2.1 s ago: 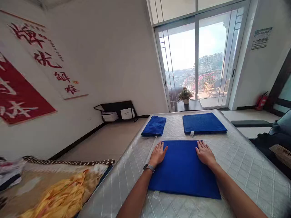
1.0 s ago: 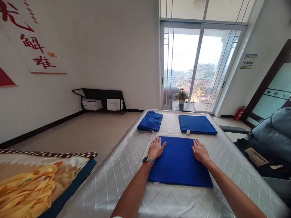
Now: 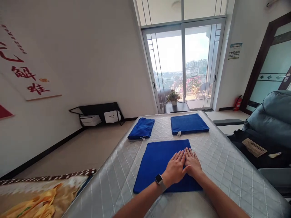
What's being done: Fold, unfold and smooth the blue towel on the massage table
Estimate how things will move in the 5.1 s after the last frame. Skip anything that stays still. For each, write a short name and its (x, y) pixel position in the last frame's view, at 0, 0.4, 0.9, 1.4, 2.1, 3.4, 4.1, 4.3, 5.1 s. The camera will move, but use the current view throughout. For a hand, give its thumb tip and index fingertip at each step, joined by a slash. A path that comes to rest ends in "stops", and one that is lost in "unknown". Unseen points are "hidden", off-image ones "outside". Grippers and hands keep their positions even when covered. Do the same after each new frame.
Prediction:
left hand: (189, 167)/(187, 153) (182, 159)/(179, 150) (157, 161)/(152, 153) (156, 161)/(152, 153) (156, 161)/(152, 153) (158, 177)/(154, 164) (153, 180)/(149, 167) (152, 181)/(149, 167) (175, 159)/(172, 150)
right hand: (184, 160)/(184, 151) (183, 158)/(185, 150) (183, 158)/(185, 150) (183, 158)/(185, 149) (184, 170)/(188, 159) unknown

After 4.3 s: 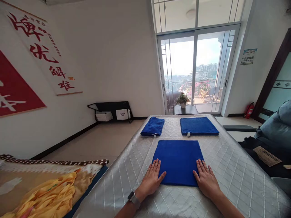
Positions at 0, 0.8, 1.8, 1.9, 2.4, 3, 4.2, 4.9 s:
left hand: (164, 174)/(161, 162) (185, 157)/(182, 149) (167, 151)/(161, 145) (166, 151)/(161, 146) (167, 151)/(160, 145) (196, 150)/(192, 144) (167, 148)/(163, 142) (167, 147)/(162, 143)
right hand: (194, 173)/(197, 162) (195, 173)/(196, 162) (190, 152)/(192, 146) (189, 149)/(191, 143) (192, 147)/(193, 142) (193, 148)/(193, 142) (192, 147)/(193, 142) (193, 151)/(194, 145)

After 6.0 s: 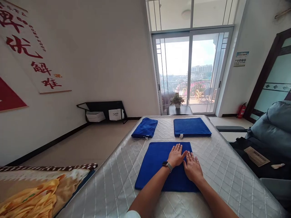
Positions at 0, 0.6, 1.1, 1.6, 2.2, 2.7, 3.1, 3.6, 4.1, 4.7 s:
left hand: (186, 153)/(183, 146) (154, 150)/(150, 144) (178, 165)/(175, 155) (153, 162)/(148, 154) (152, 163)/(148, 154) (155, 163)/(151, 153) (188, 183)/(188, 166) (153, 175)/(151, 162) stops
right hand: (184, 162)/(186, 154) (184, 161)/(187, 153) (184, 162)/(187, 153) (184, 161)/(187, 153) (185, 164)/(187, 155) (186, 177)/(189, 165) (187, 179)/(189, 166) (186, 178)/(189, 166) (187, 178)/(189, 167) (183, 161)/(186, 153)

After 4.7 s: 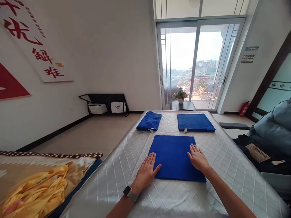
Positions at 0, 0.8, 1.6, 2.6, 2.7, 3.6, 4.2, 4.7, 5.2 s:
left hand: (160, 166)/(156, 154) (195, 157)/(191, 148) (164, 146)/(159, 140) (164, 146)/(158, 140) (164, 146)/(158, 140) (172, 145)/(168, 138) (185, 143)/(182, 137) (163, 140)/(159, 135) (163, 140)/(158, 135)
right hand: (189, 154)/(190, 147) (190, 156)/(190, 147) (189, 154)/(191, 146) (188, 142)/(190, 136) stops

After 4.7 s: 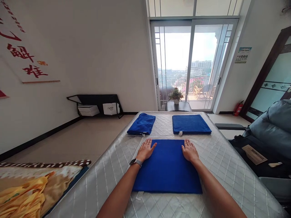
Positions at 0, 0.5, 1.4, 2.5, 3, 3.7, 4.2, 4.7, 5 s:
left hand: (156, 145)/(152, 139) (155, 145)/(151, 140) (183, 150)/(181, 143) (156, 146)/(151, 140) (156, 146)/(151, 141) (164, 149)/(160, 143) (174, 158)/(170, 149) (154, 158)/(150, 149) (154, 157)/(150, 149)

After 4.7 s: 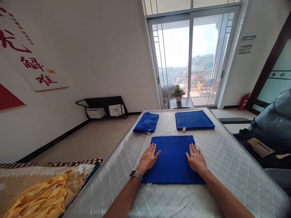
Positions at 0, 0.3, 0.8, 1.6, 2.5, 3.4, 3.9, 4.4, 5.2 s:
left hand: (159, 153)/(155, 145) (159, 153)/(156, 145) (159, 152)/(156, 145) (159, 153)/(154, 145) (174, 164)/(172, 152) (159, 171)/(154, 158) (158, 171)/(154, 157) (188, 162)/(186, 149) (161, 148)/(156, 142)
right hand: (186, 153)/(190, 146) (186, 153)/(190, 145) (188, 160)/(190, 150) (189, 171)/(192, 160) (190, 172)/(192, 160) (191, 167)/(191, 157) (187, 157)/(189, 148) stops

